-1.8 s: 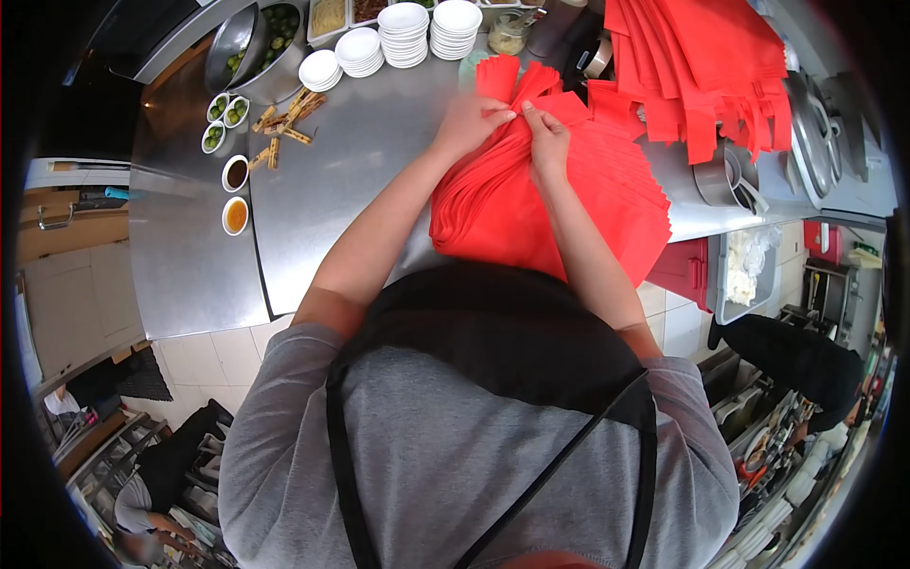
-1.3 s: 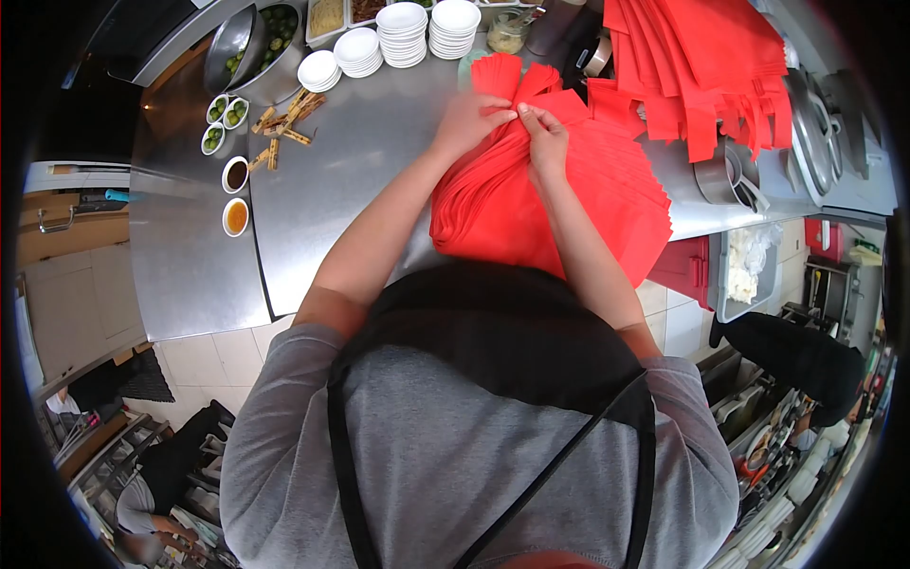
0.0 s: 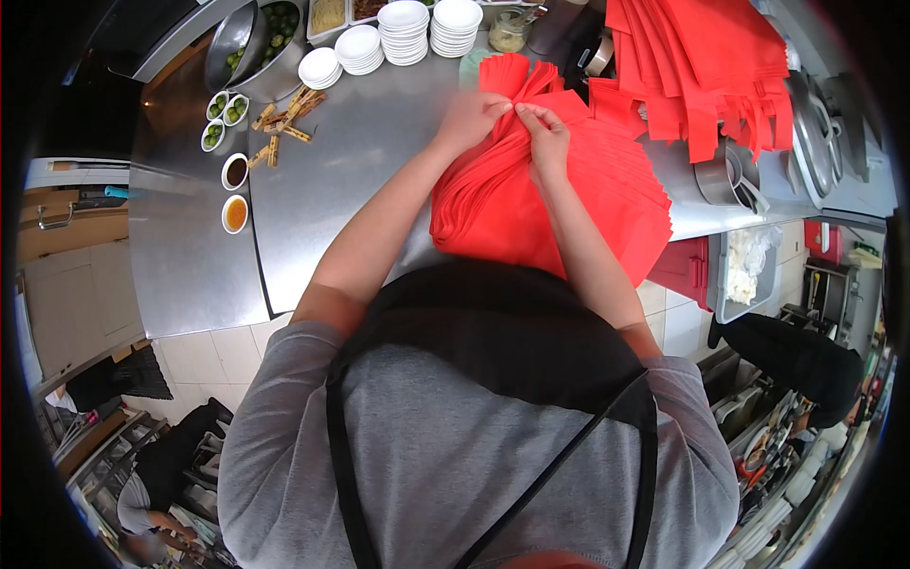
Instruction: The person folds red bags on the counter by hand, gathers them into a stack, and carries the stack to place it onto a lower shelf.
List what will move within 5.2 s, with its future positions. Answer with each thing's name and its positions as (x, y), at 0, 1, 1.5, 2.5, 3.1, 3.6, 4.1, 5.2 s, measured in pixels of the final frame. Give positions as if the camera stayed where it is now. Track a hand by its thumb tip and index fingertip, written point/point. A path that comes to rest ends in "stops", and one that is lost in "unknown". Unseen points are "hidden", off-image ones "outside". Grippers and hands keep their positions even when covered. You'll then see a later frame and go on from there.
left hand: (510, 107)/(507, 103) (434, 105)/(433, 102) (469, 104)/(470, 80) (501, 119)/(504, 106) stops

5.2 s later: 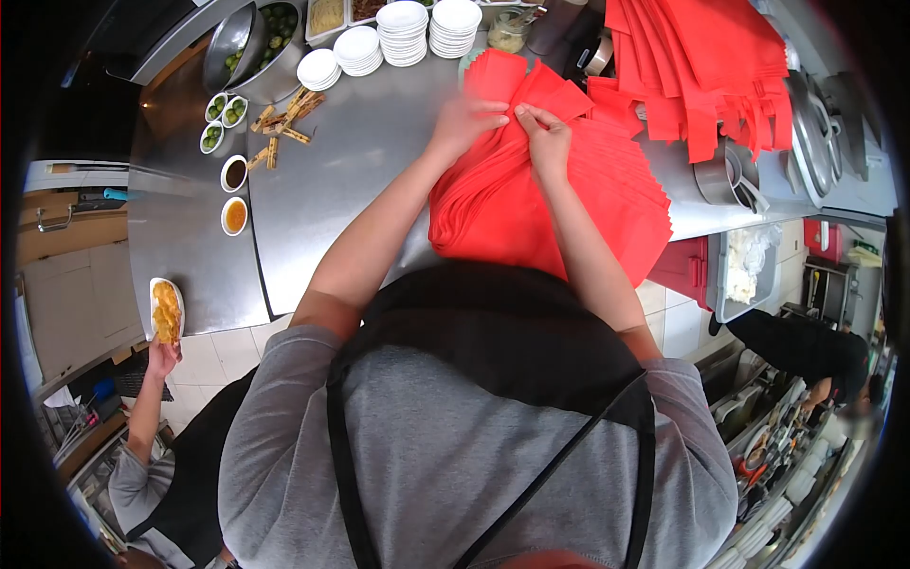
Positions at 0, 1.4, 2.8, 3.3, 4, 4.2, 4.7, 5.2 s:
right hand: (518, 110)/(520, 105) (521, 119)/(523, 123) (518, 107)/(521, 103) (518, 108)/(521, 108) (527, 112)/(528, 114) (546, 123)/(547, 130) (532, 113)/(531, 114) (530, 110)/(527, 109)

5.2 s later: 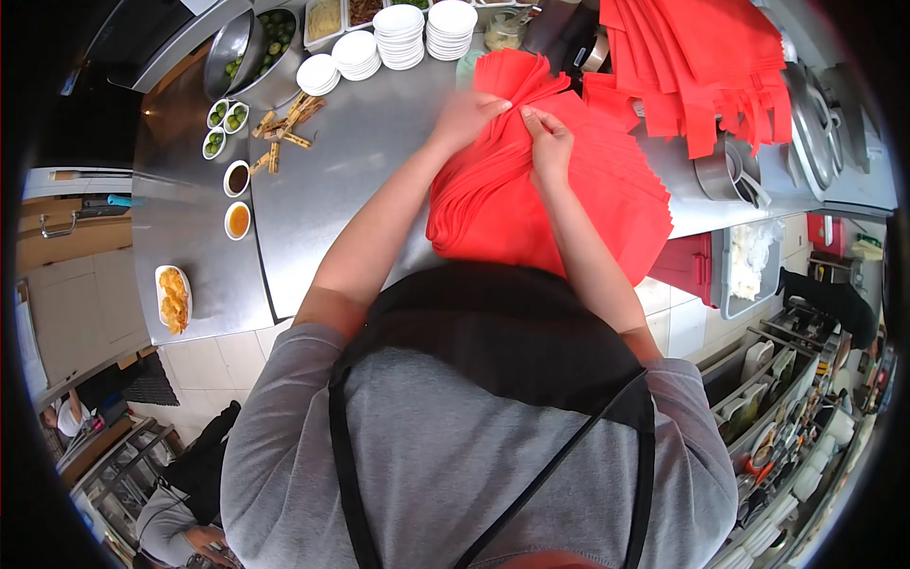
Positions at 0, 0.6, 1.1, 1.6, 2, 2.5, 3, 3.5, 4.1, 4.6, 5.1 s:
left hand: (506, 104)/(506, 105) (507, 104)/(507, 104) (515, 113)/(511, 108) (516, 109)/(516, 96) (445, 104)/(445, 90) (491, 99)/(495, 86) (504, 103)/(502, 97) (500, 100)/(500, 99) (440, 105)/(437, 101) (500, 102)/(495, 96) (499, 101)/(498, 99)
right hand: (526, 110)/(524, 108) (528, 108)/(530, 105) (530, 112)/(536, 122) (536, 114)/(538, 126) (555, 115)/(550, 131) (530, 111)/(536, 102) (527, 109)/(525, 100) (522, 106)/(520, 104) (546, 119)/(549, 128) (529, 108)/(524, 102) (522, 106)/(522, 111)

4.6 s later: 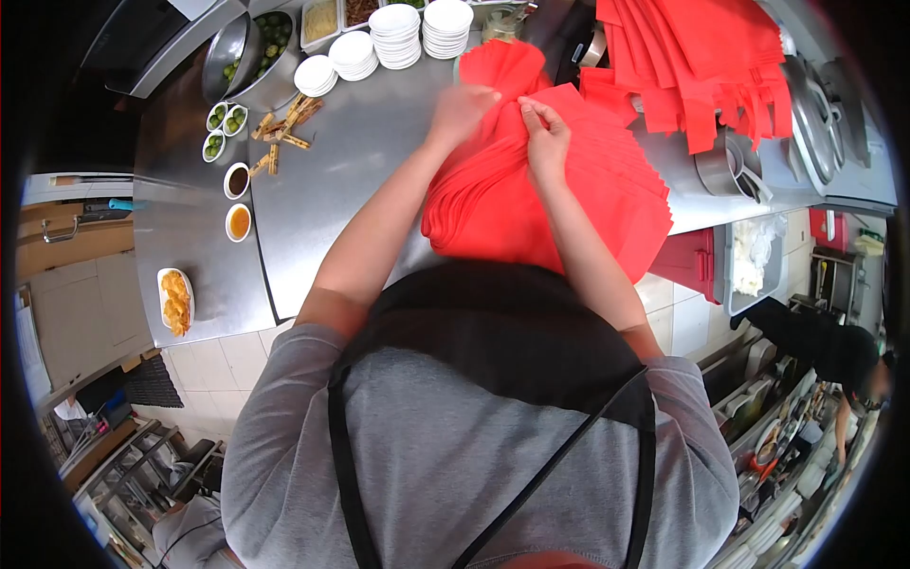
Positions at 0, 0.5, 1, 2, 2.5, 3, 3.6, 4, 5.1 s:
left hand: (497, 100)/(492, 93) (496, 99)/(495, 97) (500, 100)/(499, 101) (487, 94)/(486, 67) (495, 106)/(495, 90) (482, 95)/(493, 96) (483, 97)/(492, 98) (484, 93)/(487, 93) (458, 86)/(462, 84)
right hand: (526, 105)/(521, 100) (520, 103)/(520, 108) (523, 101)/(526, 108) (523, 103)/(554, 82) (509, 102)/(567, 78) (514, 102)/(513, 93) (508, 99)/(516, 97) (526, 97)/(525, 112) (531, 100)/(528, 116)

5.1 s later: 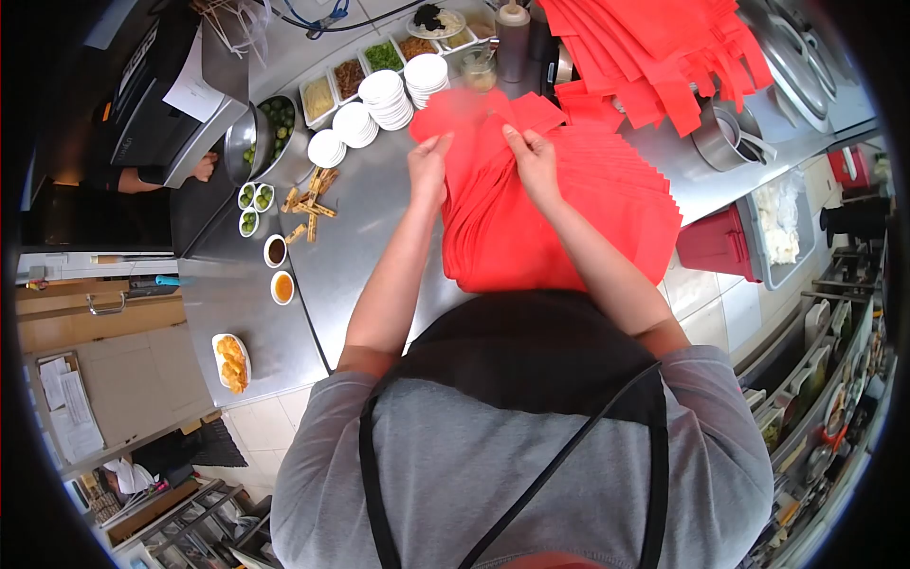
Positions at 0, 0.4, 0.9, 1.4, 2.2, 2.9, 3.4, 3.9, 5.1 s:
thick stack of red fabric bags: (549, 202) (550, 202) (546, 201) (528, 220) (325, 234) (208, 146) (380, 318) (567, 239) outside
left hand: (447, 136)/(451, 132) (469, 137)/(469, 132) (458, 171)/(418, 155) (434, 185)/(427, 169) (158, 158)/(138, 144) unknown
right hand: (511, 132)/(513, 147) (503, 134)/(505, 138) (533, 140)/(542, 108) (473, 219)/(447, 196) (453, 208)/(419, 188) (509, 142)/(486, 125) (623, 205)/(578, 140) (722, 209)/(698, 195) unknown

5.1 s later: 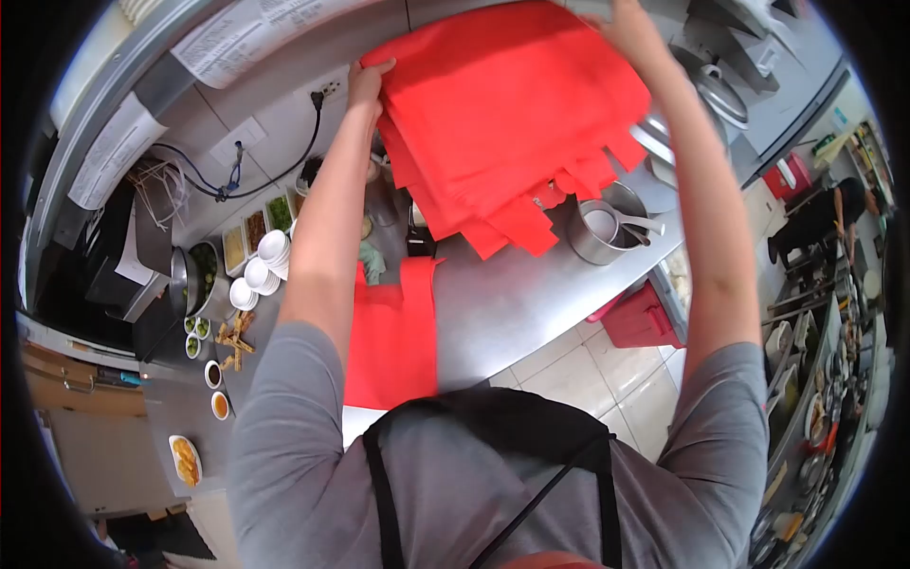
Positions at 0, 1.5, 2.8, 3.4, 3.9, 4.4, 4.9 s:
thick stack of red fabric bags: (505, 111) (470, 152) stops
thin bunch of red fabric bags: (387, 341) (305, 387) (319, 389) (312, 399) (338, 381) (343, 372) (335, 376)
left hand: (397, 61)/(390, 53) (266, 408)/(235, 377) (308, 397)/(305, 384) (302, 380)/(298, 375) (274, 358)/(248, 346) (329, 304)/(330, 296) (347, 292)/(350, 288)
right hand: (593, 13)/outside (367, 316)/(372, 290) (329, 328)/(325, 325) (297, 353)/(295, 339) (361, 274)/(365, 255) (358, 279)/(358, 275) (355, 293)/(359, 286)

